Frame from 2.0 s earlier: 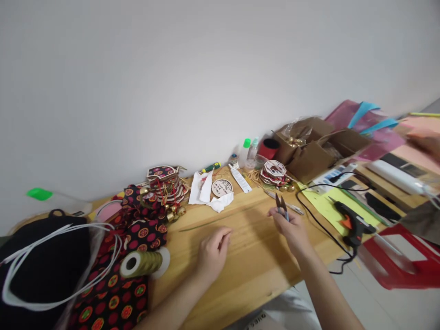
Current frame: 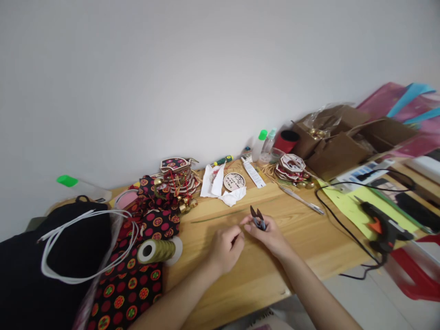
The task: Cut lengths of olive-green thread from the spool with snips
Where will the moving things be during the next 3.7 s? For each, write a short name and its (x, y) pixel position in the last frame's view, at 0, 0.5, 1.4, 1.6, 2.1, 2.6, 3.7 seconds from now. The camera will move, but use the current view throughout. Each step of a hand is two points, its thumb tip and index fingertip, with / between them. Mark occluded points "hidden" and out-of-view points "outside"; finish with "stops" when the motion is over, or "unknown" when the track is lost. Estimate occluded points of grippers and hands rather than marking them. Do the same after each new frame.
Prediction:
blue-handled thread snips: (258, 219) (258, 219) (257, 219) (257, 219) (256, 220) (257, 218) (292, 221)
right hand: (245, 225)/(242, 226) (243, 226)/(242, 227) (242, 226)/(245, 230) (242, 226)/(246, 231) (242, 229)/(241, 225) (243, 224)/(246, 229) (284, 222)/(284, 222)

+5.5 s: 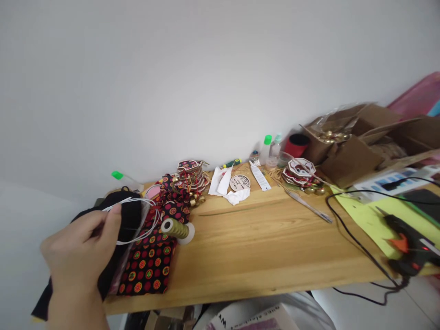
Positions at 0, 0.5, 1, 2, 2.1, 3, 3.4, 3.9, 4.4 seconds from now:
blue-handled thread snips: hidden hidden outside (332, 196) (343, 206) (303, 202) (301, 202) (315, 200) (270, 211)

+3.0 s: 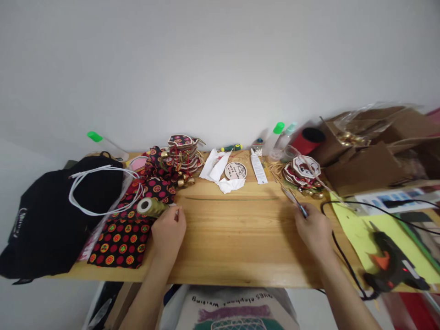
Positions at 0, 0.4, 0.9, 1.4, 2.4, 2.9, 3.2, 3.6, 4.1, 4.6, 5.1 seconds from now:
blue-handled thread snips: (297, 204) (296, 203) (319, 210) (264, 212) (269, 218) (268, 222) (270, 221) (276, 204) (284, 197) stops
left hand: (179, 210)/(181, 213) (174, 213)/(173, 214) (191, 232)/(187, 223) (241, 220)/(240, 232) (236, 225)/(236, 237) (239, 226)/(237, 239) (230, 228)/(226, 238) (189, 209)/(191, 211) (183, 206)/(184, 206) (182, 206)/(180, 206) (181, 206)/(178, 206)
right hand: (295, 206)/(295, 208) (291, 203)/(290, 205) (290, 214)/(291, 221) (242, 218)/(244, 228) (243, 227)/(245, 230) (242, 230)/(245, 234) (247, 228)/(252, 232) (263, 209)/(265, 213) (276, 200)/(277, 204) (278, 201)/(278, 204) (280, 202)/(281, 204)

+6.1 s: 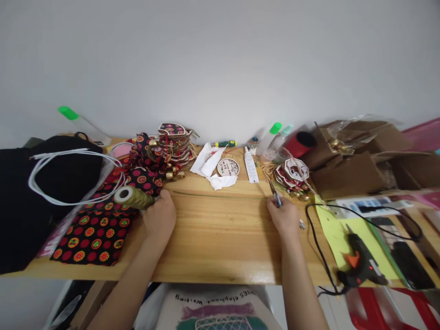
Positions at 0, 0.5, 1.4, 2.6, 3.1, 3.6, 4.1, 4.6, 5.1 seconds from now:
blue-handled thread snips: (276, 195) (276, 196) (288, 195) (290, 199) (200, 216) (179, 211) stops
right hand: (271, 201)/(270, 203) (271, 200)/(270, 203) (276, 196)/(280, 204) (301, 194)/(280, 195) (196, 207)/(194, 218) (178, 201)/(174, 213) (173, 200)/(173, 212) stops

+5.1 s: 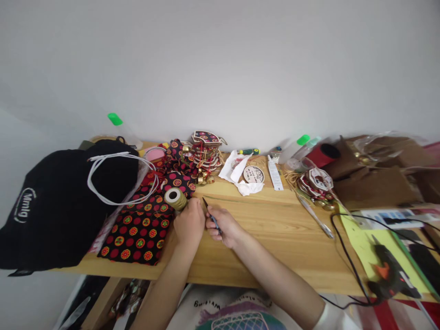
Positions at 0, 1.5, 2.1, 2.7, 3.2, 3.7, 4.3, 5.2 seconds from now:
blue-handled thread snips: (212, 216) (283, 219) (282, 217) (282, 216) (283, 216) stops
left hand: (197, 203)/(195, 205) (201, 208)/(199, 198) (200, 208)/(199, 198) (201, 208)/(200, 196) (200, 207)/(195, 196) (201, 208)/(200, 196) (202, 208)/(201, 196) unknown
right hand: (207, 205)/(209, 216) (293, 224)/(288, 213) (293, 223)/(292, 209) (293, 222)/(293, 208) (295, 222)/(294, 206) (295, 221)/(294, 208) (294, 222)/(292, 208) (295, 221)/(295, 211)

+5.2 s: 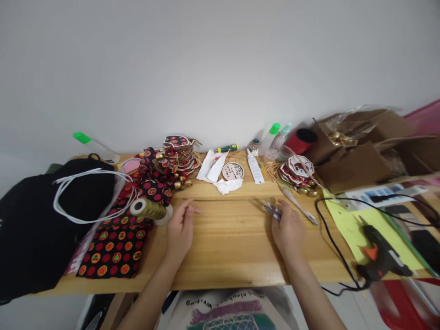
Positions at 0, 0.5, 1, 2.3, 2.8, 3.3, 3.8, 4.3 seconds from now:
blue-handled thread snips: (269, 208) (289, 217) (267, 226) (277, 217) (286, 214) (287, 203) (285, 199) (285, 198)
right hand: (278, 213)/(278, 202) (280, 212)/(275, 211) (254, 224)/(249, 216) (274, 220)/(269, 215) (282, 212)/(279, 212) (281, 204)/(282, 209) (280, 201)/(281, 207) (280, 200)/(281, 206)

